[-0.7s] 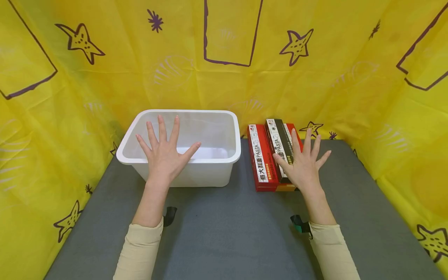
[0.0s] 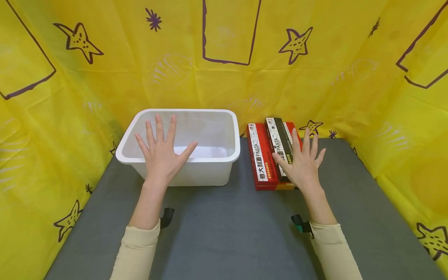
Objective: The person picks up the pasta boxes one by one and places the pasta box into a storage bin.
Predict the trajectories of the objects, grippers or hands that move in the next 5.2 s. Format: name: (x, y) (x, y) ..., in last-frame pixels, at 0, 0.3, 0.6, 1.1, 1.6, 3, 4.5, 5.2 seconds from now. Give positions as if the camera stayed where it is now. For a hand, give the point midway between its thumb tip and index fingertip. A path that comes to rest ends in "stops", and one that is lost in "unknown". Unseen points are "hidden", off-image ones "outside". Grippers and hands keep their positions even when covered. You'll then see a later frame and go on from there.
black pasta box: (281, 144) (281, 144) (281, 144) (281, 144) (282, 144) (286, 143) (286, 134) (266, 128)
left hand: (181, 129) (171, 131) (155, 133) (163, 158) (170, 171) (166, 165) stops
right hand: (283, 142) (287, 144) (290, 148) (291, 154) (289, 160) (297, 160) (312, 150) (299, 140)

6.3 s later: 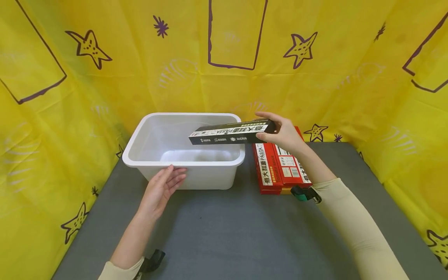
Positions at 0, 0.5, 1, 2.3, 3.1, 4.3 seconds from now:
black pasta box: (230, 133) (218, 141) (217, 141) (198, 145) (197, 155) (197, 155)
right hand: (254, 124) (232, 127) (233, 123) (218, 127) (242, 123) (284, 147)

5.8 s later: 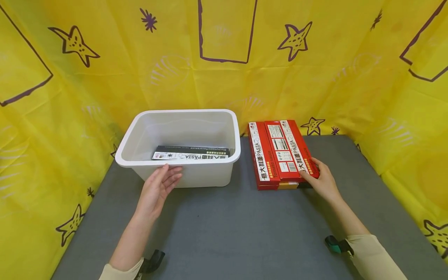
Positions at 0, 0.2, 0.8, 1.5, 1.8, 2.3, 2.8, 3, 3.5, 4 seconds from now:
red pasta box with white title stripe: (298, 147) (298, 147) (300, 147) (301, 147) (301, 147) (306, 145) (309, 141) (310, 139) (312, 131) (300, 125)
right hand: (307, 165) (307, 165) (311, 165) (312, 171) (312, 171) (321, 162) (328, 150) (330, 147) (336, 142) (333, 135)

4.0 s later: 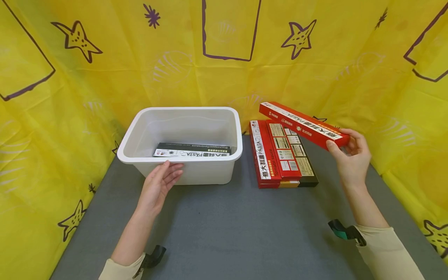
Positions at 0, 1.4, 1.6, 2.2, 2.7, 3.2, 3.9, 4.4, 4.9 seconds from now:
red pasta box with white title stripe: (302, 124) (246, 125) (239, 126) (223, 136) (217, 137) (206, 135) (195, 136) (193, 146) (193, 146)
right hand: (336, 134) (282, 123) (272, 121) (242, 124) (235, 121) (227, 119) (217, 121) (225, 119) (253, 123)

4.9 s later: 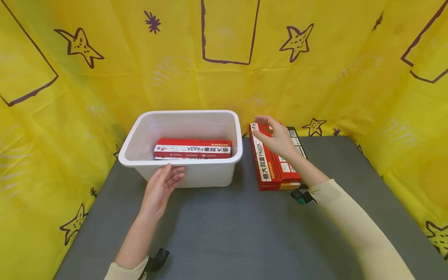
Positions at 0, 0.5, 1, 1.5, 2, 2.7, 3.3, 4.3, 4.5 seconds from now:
red pasta box with white info panels: (283, 152) (283, 152) (283, 152) (283, 152) (282, 145) (286, 145) (287, 146) (290, 145) (293, 144)
right hand: (252, 125) (273, 138) (287, 151) (288, 161) (285, 167) (293, 167) (299, 170) (303, 165) (306, 162)

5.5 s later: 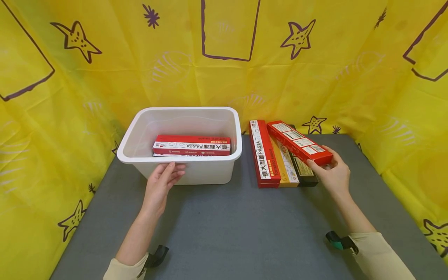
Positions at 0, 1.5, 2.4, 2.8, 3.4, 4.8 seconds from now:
red pasta box with white info panels: (298, 141) (282, 123) (245, 128) (232, 129) (225, 133) (195, 131)
right hand: (316, 153) (317, 136) (279, 127) (259, 122) (247, 120) (224, 118)

